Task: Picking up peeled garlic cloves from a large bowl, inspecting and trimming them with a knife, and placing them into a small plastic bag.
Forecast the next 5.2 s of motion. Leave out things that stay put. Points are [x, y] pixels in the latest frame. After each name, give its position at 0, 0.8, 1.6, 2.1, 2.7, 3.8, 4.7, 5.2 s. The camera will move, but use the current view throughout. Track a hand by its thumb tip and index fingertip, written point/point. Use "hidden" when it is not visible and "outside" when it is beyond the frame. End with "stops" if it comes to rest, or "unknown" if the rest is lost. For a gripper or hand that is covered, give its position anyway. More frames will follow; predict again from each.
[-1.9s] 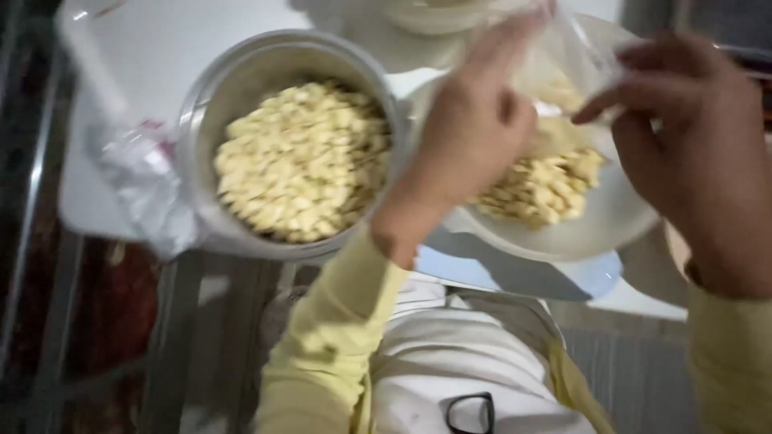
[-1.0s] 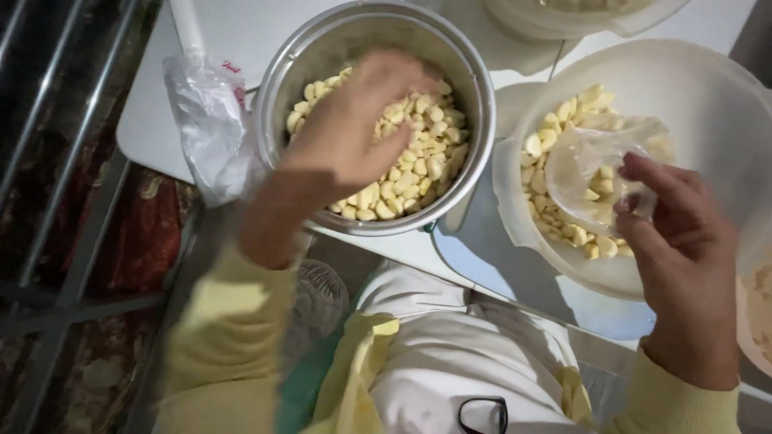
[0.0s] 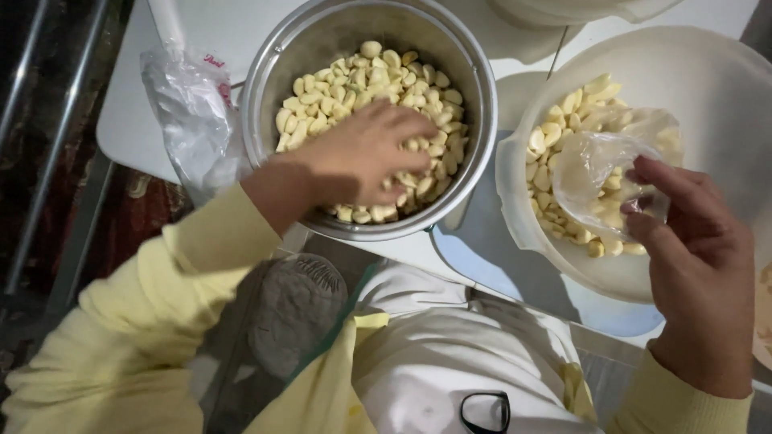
handful of peeled garlic cloves: hidden hidden hidden [393, 107] hidden [420, 99] hidden hidden
left hand: [401, 199]/[418, 181] [406, 144]/[424, 136] [387, 120]/[394, 101] [389, 124]/[411, 95] [404, 77]/[417, 70] [414, 100]/[439, 87] [383, 115]/[385, 125] [404, 92]/[426, 93]

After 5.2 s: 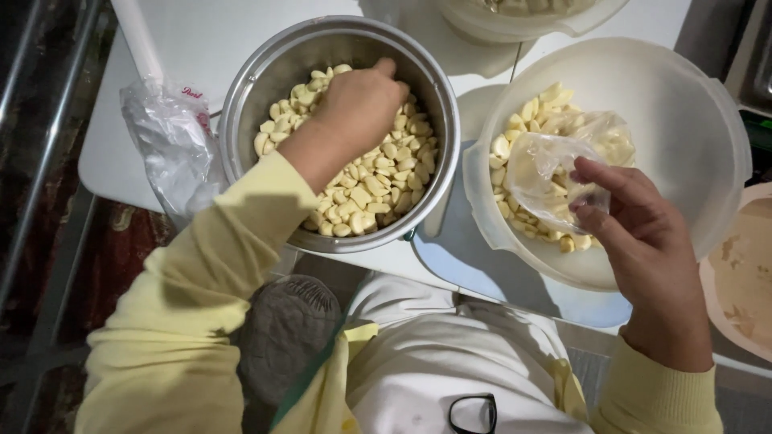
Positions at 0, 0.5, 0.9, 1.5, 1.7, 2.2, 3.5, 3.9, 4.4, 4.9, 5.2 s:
small clear plastic bag: [566, 169] [566, 169] [565, 168] [559, 169] [561, 170] [560, 173] [600, 150] [623, 159] [623, 172] [616, 174] [617, 175]
left hand: [373, 111]/[394, 110] [295, 105]/[309, 124] [386, 112]/[389, 118] [419, 178]/[429, 152] [374, 167]/[395, 152] [337, 102]/[342, 104] [600, 151]/[623, 153] [633, 154]/[624, 175] [256, 159]/[292, 116] [369, 187]/[379, 134] [251, 161]/[274, 148]
right hand: [580, 207]/[580, 165] [578, 204]/[578, 162] [577, 205]/[577, 164] [576, 210]/[576, 164] [577, 209]/[578, 168] [573, 210]/[572, 168] [570, 202]/[578, 176] [625, 208]/[656, 143] [639, 206]/[670, 149] [629, 205]/[656, 151] [632, 206]/[661, 152]

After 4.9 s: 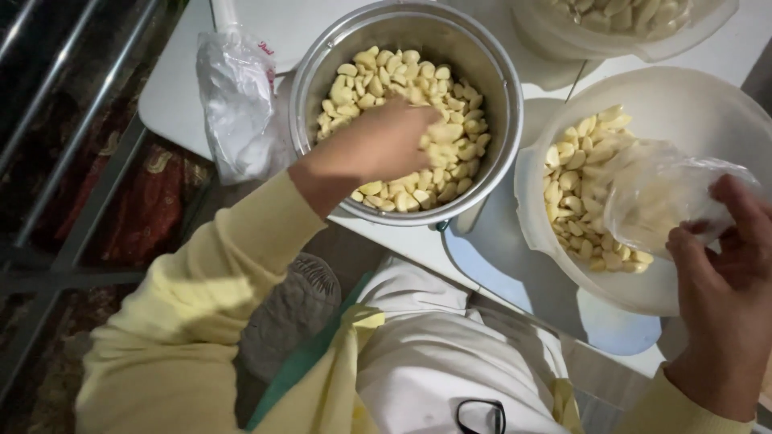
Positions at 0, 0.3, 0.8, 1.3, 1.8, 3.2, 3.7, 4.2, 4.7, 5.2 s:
handful of peeled garlic cloves: hidden hidden hidden hidden [457, 123] [408, 174] [418, 167] [430, 152] stops
left hand: [425, 167]/[443, 119] [322, 118]/[341, 112] [399, 172]/[408, 140] [460, 167]/[478, 144] [457, 128]/[469, 117] [403, 191]/[412, 168] [405, 179]/[429, 161] [416, 162]/[441, 147] [404, 115]/[416, 106] [446, 181]/[457, 178]
right hand: [676, 233]/[716, 184] [679, 235]/[721, 186] [672, 229]/[706, 184] [673, 235]/[710, 184] [670, 231]/[707, 183] [668, 229]/[700, 185] [670, 227]/[698, 187] [671, 228]/[702, 184] [667, 232]/[699, 183] [667, 230]/[695, 186]

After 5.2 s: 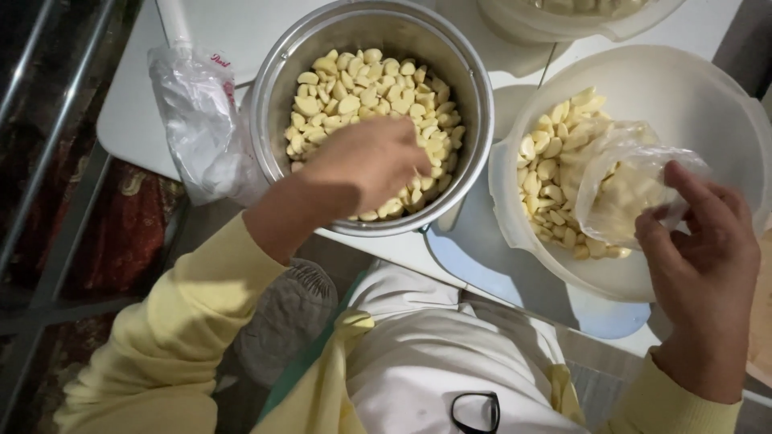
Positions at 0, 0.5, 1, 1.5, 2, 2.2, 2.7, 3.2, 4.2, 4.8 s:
handful of peeled garlic cloves: [400, 158] [402, 159] [403, 146] [392, 152] [382, 159] [394, 153] hidden hidden hidden [370, 201]
left hand: [419, 183]/[432, 179] [416, 169]/[427, 162] [390, 138]/[419, 141] [392, 203]/[389, 202] [391, 167]/[402, 160] [386, 154]/[398, 151] [337, 171]/[318, 192] [324, 142]/[341, 149] [369, 163]/[380, 153] [365, 205]/[363, 202]
right hand: [647, 215]/[671, 168] [647, 217]/[669, 168] [643, 217]/[670, 169] [642, 216]/[665, 169] [637, 213]/[661, 172] [638, 217]/[662, 169] [637, 219]/[662, 173] [636, 220]/[661, 174] [625, 218]/[649, 173] [621, 220]/[647, 173]

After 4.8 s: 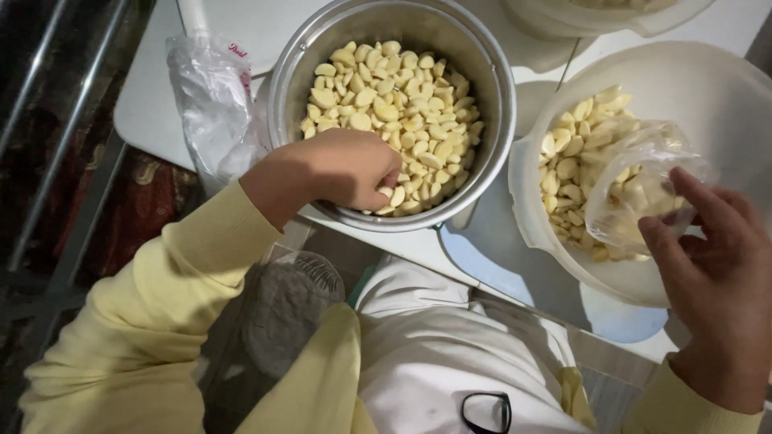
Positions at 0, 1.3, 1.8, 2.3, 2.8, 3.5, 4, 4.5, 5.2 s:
small clear plastic bag: [643, 188] [646, 190] [684, 172] [726, 155] [681, 183] [673, 188] stops
handful of peeled garlic cloves: [386, 194] [409, 145] [619, 197] hidden hidden hidden hidden hidden hidden
handful of peeled garlic cloves: hidden hidden hidden hidden hidden hidden [386, 124] [381, 120] [374, 114]
left hand: [380, 198]/[379, 195] [420, 127]/[417, 151] [664, 162]/[686, 175] outside/[746, 149] [379, 132]/[365, 85] [319, 129]/[336, 126] [378, 129]/[385, 126] [355, 66]/[368, 78] [367, 129]/[385, 102]
right hand: [646, 220]/[676, 172] [648, 222]/[677, 174] [674, 214]/[705, 160] [725, 195]/[763, 157] [694, 216]/[730, 167] [685, 219]/[717, 172] [684, 219]/[714, 173] [682, 222]/[709, 173] [680, 217]/[704, 173]

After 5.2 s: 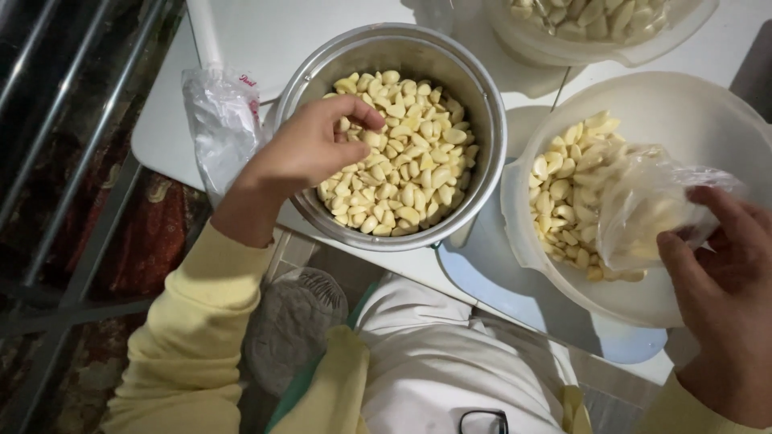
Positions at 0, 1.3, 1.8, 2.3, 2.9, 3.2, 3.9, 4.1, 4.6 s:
small clear plastic bag: [659, 212] [653, 209] [681, 192] [661, 211] [659, 208] [656, 210] [653, 211] [647, 210] [646, 211]
handful of peeled garlic cloves: [372, 139] [554, 181] hidden hidden hidden hidden hidden hidden hidden
left hand: [365, 153]/[382, 128] [580, 202]/[601, 177] [681, 228]/[679, 168] [307, 126]/[324, 118] [353, 95]/[359, 96] [365, 138]/[367, 121] [357, 116]/[400, 86] [361, 157]/[420, 122] [339, 118]/[367, 81]
right hand: [668, 236]/[688, 193] [664, 237]/[685, 189] [675, 232]/[721, 179] [678, 239]/[710, 189] [677, 233]/[709, 189] [671, 234]/[699, 193] [670, 235]/[696, 197] stops

